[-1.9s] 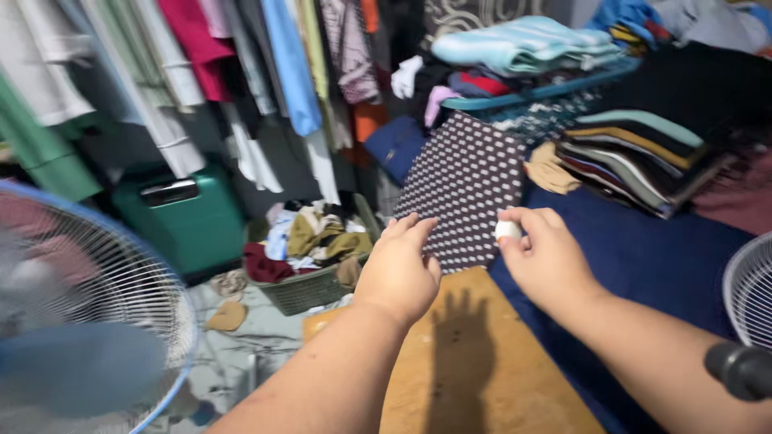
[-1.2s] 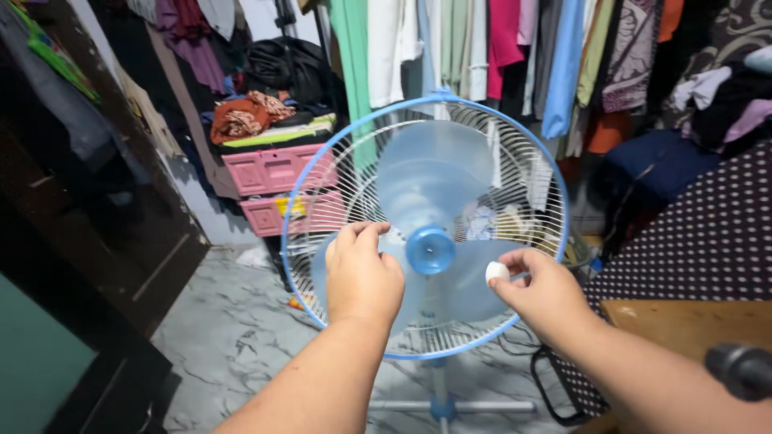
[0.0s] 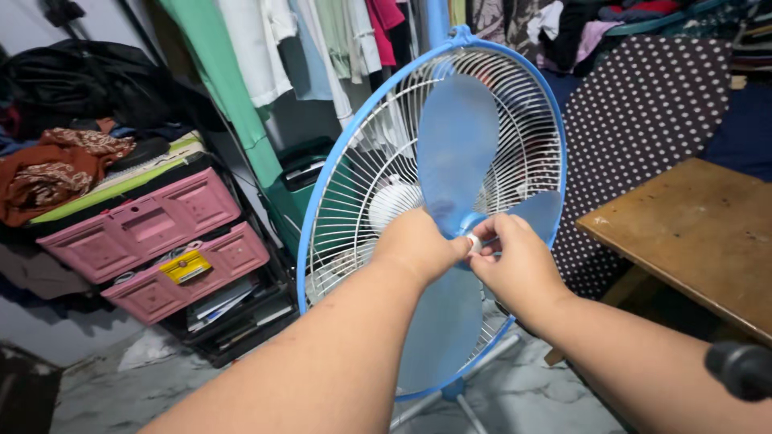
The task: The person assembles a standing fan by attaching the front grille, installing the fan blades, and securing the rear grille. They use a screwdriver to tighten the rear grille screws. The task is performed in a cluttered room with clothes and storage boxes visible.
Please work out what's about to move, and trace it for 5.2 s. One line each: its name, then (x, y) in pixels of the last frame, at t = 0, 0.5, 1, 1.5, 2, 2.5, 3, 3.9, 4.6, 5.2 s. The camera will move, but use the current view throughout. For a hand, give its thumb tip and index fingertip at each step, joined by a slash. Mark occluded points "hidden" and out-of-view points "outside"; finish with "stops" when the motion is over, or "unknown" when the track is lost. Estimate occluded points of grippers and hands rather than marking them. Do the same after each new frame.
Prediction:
right hand: (469, 253)/(479, 237) (475, 250)/(491, 235) (465, 242)/(484, 230) (481, 238)/(490, 232) (482, 235)/(493, 246) (491, 231)/(495, 248) (477, 228)/(474, 259) (473, 234)/(493, 228) (468, 248)/(481, 240) (481, 255)/(489, 225)

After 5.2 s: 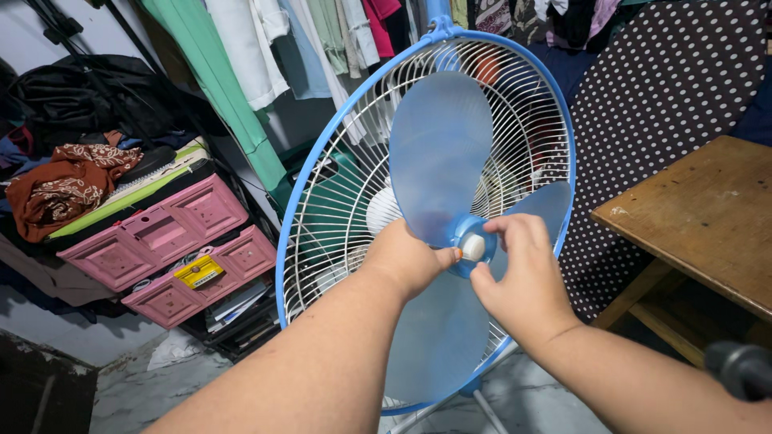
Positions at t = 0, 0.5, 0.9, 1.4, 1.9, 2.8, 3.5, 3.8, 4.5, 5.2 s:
small white cap nut: (473, 247) (474, 248) (482, 246) (485, 232) (503, 226) stops
translucent blue three-blade fan propeller: (468, 245) (469, 246) (479, 243) (483, 231) (486, 223) (489, 225) (489, 226) (487, 226) (496, 223) (495, 224)
left hand: (458, 259)/(442, 237) (458, 261)/(444, 235) (465, 260)/(432, 250) (474, 264)/(446, 236) (479, 280)/(449, 228) (474, 284)/(452, 230) (474, 284)/(452, 231) (475, 285)/(452, 234) (480, 279)/(464, 228) (479, 278)/(461, 233)
right hand: (484, 261)/(492, 229) (512, 258)/(503, 226) (488, 241)/(499, 262) (484, 231)/(494, 256) (501, 232)/(483, 216) (511, 233)/(501, 208) (510, 246)/(493, 227) (516, 239)/(496, 219) (485, 215)/(494, 234) (484, 226)/(505, 243)

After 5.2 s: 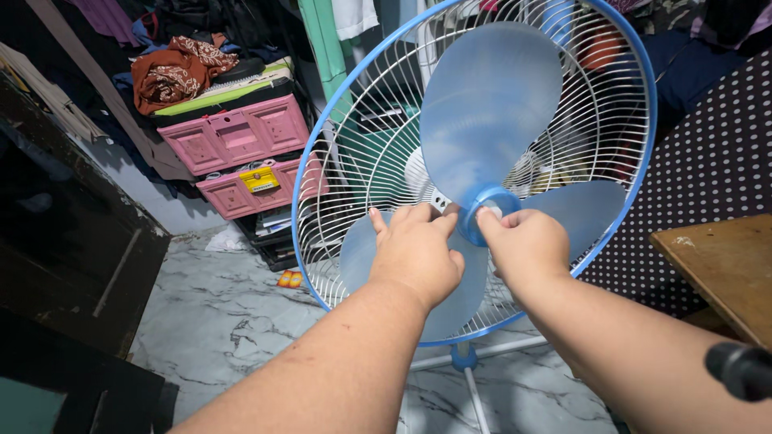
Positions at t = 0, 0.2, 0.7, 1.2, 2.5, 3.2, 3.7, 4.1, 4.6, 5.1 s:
left hand: (451, 258)/(453, 212) (451, 257)/(455, 214) (452, 256)/(455, 217) (426, 230)/(419, 168) (466, 226)/(470, 197) (456, 224)/(470, 181) (464, 230)/(473, 186) (467, 224)/(480, 185) stops
right hand: (480, 213)/(496, 238) (481, 215)/(504, 227) (478, 223)/(507, 231) (534, 262)/(546, 207) (475, 214)/(475, 241) (469, 218)/(500, 228) (476, 224)/(504, 224) (483, 231)/(505, 223) (481, 227)/(506, 230) (481, 230)/(506, 223)

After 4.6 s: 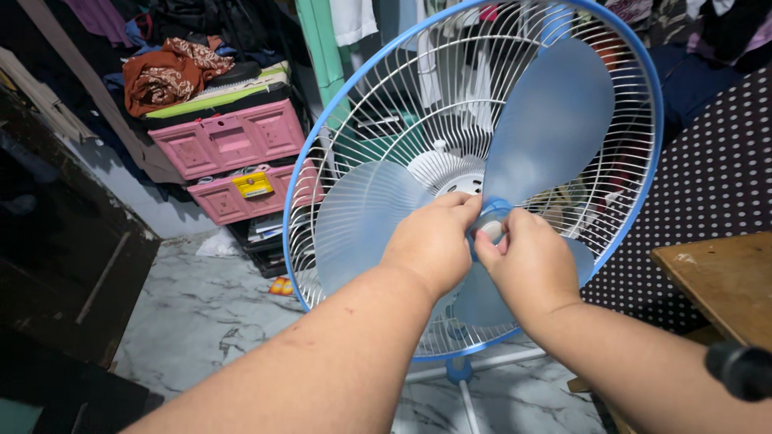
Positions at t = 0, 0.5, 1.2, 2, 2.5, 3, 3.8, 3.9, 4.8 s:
small white cap nut: (491, 231) (488, 234) (492, 230) (486, 248) stops
translucent blue three-blade fan propeller: (491, 225) (488, 228) (487, 227) (456, 236) stops
left hand: (462, 236)/(482, 199) (467, 238)/(482, 201) (457, 237)/(466, 208) (491, 255)/(461, 193) (658, 297)/(641, 217) outside outside outside outside
right hand: (480, 238)/(505, 242) (480, 241)/(505, 235) (504, 240)/(521, 231) (613, 289)/(611, 276) outside outside outside outside unknown

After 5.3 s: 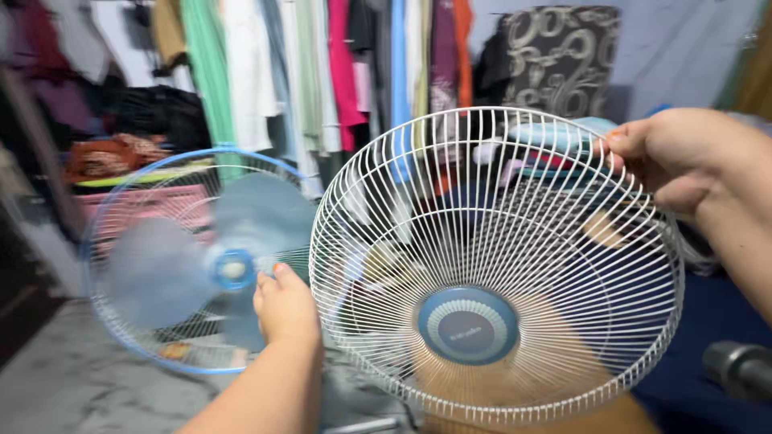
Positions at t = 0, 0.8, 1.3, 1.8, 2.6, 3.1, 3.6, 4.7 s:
white wire front grille with blue center badge: (476, 301) (271, 304) (269, 276) (244, 261) (244, 275) (237, 291) (243, 289) (235, 280)
left hand: (277, 262)/(260, 271) (45, 268)/(86, 282) (28, 295)/(64, 300) (114, 361)/(155, 367) (140, 352)/(186, 335) (158, 372)/(180, 357) (153, 366)/(179, 354) (135, 353)/(173, 342)
right hand: (605, 143)/(595, 152) (380, 156)/(378, 189) (339, 135)/(337, 165) (298, 133)/(300, 156) (317, 138)/(322, 161) (296, 167)/(312, 169) (290, 181)/(297, 176) (282, 169)/(284, 165)

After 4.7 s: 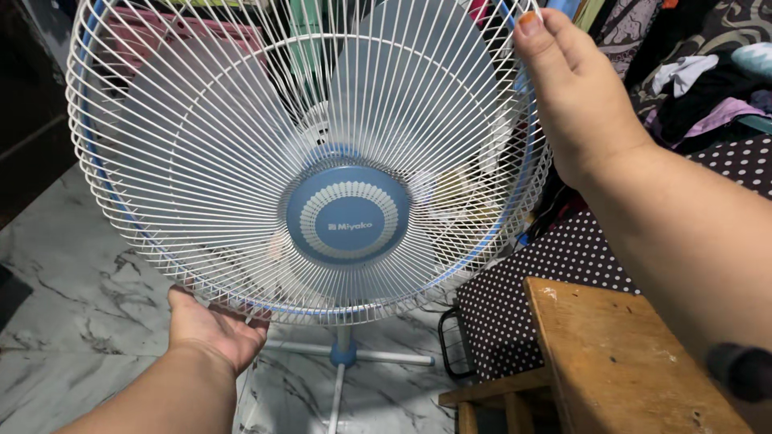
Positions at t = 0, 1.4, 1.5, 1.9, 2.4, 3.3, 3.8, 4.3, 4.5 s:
white wire front grille with blue center badge: (345, 211) (345, 215) (346, 215) (348, 215) (346, 219) (350, 211) (359, 200) (369, 188) (369, 189)
left hand: (183, 273)/(232, 261) (197, 291)/(250, 287) (199, 289)/(250, 284) (208, 293)/(252, 284) (208, 293)/(253, 285) (216, 280)/(259, 272) (220, 278)/(261, 266) (223, 269)/(267, 258) (224, 270)/(268, 258)
right hand: (528, 24)/(502, 19) (506, 31)/(499, 15) (506, 27)/(499, 11) (505, 33)/(497, 7) (511, 37)/(507, 17) (555, 53)/(530, 51) (501, 249)/(492, 236) (499, 241)/(490, 225) (498, 237)/(489, 224)

